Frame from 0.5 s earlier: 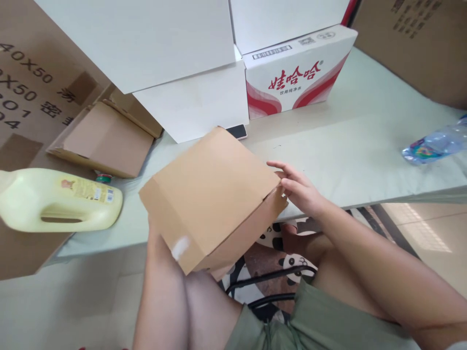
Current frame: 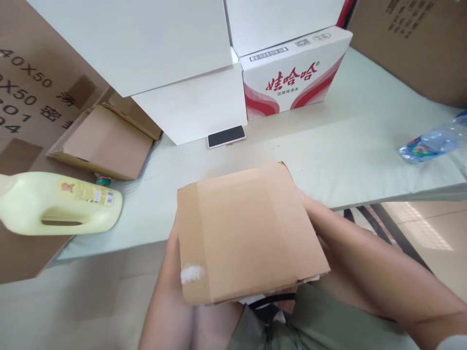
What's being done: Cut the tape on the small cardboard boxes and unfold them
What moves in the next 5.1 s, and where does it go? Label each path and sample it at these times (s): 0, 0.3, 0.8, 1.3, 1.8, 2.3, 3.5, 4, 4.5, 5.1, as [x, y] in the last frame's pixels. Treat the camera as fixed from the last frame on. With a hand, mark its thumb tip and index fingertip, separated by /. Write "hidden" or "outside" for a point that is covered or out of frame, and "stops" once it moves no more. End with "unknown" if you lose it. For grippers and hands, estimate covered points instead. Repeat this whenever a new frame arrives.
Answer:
small brown cardboard box: [248, 233] [245, 216] [231, 215] [222, 196] [223, 187] [219, 188] stops

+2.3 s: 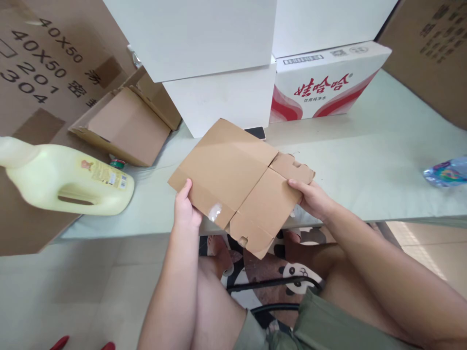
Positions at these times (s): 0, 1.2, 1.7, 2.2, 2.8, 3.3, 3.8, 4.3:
small brown cardboard box: [241, 185] [242, 187] [241, 188] [241, 188] [241, 188] [242, 188] [251, 184] [240, 195]
right hand: [285, 180]/[284, 174] [288, 180]/[286, 174] [287, 180]/[286, 174] [287, 180]/[286, 174] [287, 180]/[285, 175] [288, 179]/[286, 174] [299, 169]/[292, 169] [288, 181]/[280, 180]

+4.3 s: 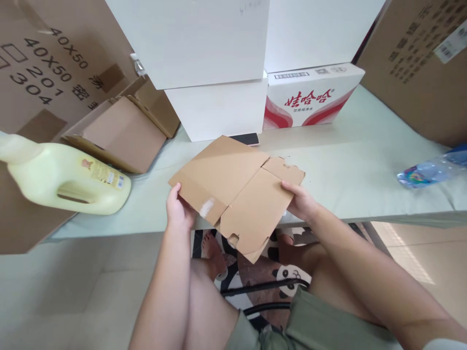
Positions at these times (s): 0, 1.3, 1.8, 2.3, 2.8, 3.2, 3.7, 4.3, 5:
small brown cardboard box: [235, 194] [322, 163] [293, 163] [305, 167] [417, 67] [368, 90] stops
small brown cardboard box: [118, 134] [118, 134] [118, 134] [118, 134] [118, 134] [118, 134] [118, 134] [152, 148] [230, 188]
left hand: [181, 184]/[187, 178] [181, 180]/[192, 183] [175, 182]/[186, 184] [165, 184]/[176, 186] [175, 179]/[186, 181] [183, 177]/[189, 182] [173, 179]/[167, 192] [138, 194]/[137, 207] [161, 179]/[169, 175]
right hand: [278, 181]/[272, 181] [328, 185]/[335, 183] [309, 192]/[314, 189] [338, 194]/[345, 192] [422, 124]/[438, 111] [324, 156]/[326, 151] [170, 157]/[162, 153] [144, 162]/[144, 159] [249, 193]/[244, 184]

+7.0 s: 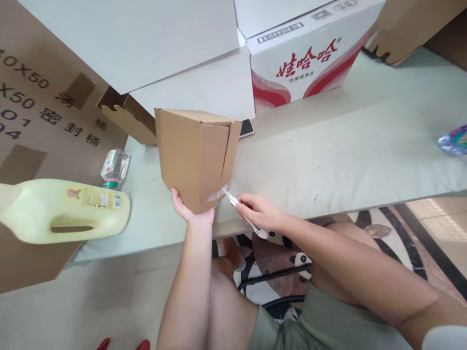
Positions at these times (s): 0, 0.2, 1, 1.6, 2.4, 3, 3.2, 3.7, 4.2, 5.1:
white utility knife: [244, 213] [243, 212] [241, 209] [242, 209] [247, 211] [249, 212] [250, 212] [251, 212] [252, 211] [253, 221]
right hand: [236, 206]/[239, 214] [235, 205]/[239, 214] [234, 205]/[239, 215] [235, 204]/[240, 213] [236, 205]/[242, 213] [241, 210]/[242, 217] [241, 210]/[243, 216] [243, 211]/[248, 217] [244, 212]/[248, 218] [246, 222]/[251, 227]

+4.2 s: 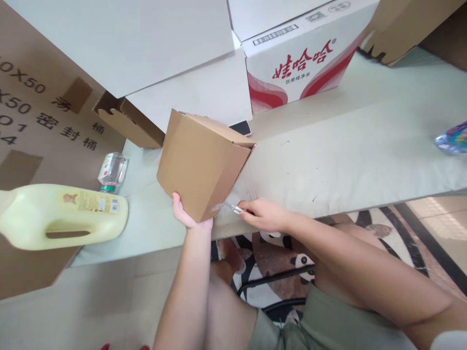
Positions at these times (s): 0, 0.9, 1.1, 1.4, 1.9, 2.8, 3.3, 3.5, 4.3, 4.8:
white utility knife: [250, 214] [250, 225] [246, 212] [238, 210] [235, 210] [253, 191] [257, 199] stops
small brown cardboard box: [201, 162] [195, 164] [196, 163] [195, 163] [193, 163] [170, 164] [157, 157] [148, 153] [128, 154] hidden
left hand: [174, 191]/[185, 175] [170, 190]/[184, 174] [170, 191]/[185, 175] [170, 192]/[184, 176] [170, 193]/[184, 176] [147, 200]/[162, 185] [162, 194]/[172, 185] [158, 194]/[173, 181] [161, 192]/[173, 179] unknown
right hand: [241, 215]/[246, 221] [244, 225]/[249, 230] [241, 210]/[248, 216] [235, 206]/[240, 213] [233, 207]/[237, 214] [256, 186]/[252, 183] [260, 187]/[255, 174] stops

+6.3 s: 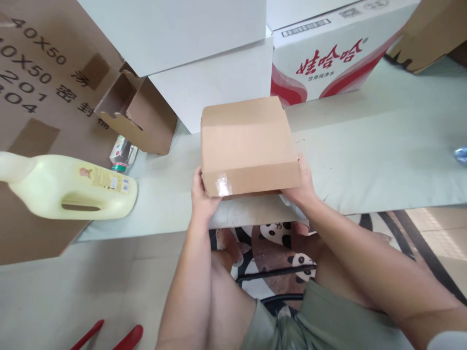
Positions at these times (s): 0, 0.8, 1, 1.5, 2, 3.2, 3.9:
small brown cardboard box: [248, 148] [216, 160] [218, 159] [245, 163] outside hidden hidden
small brown cardboard box: [139, 114] [139, 114] [139, 114] [139, 114] [139, 114] [139, 114] [185, 152]
left hand: [229, 185]/[208, 166] [175, 177]/[185, 168] [184, 173]/[186, 164] [190, 173]/[197, 171] [188, 181]/[202, 184] [146, 195]/[150, 198] [127, 204]/[138, 200]

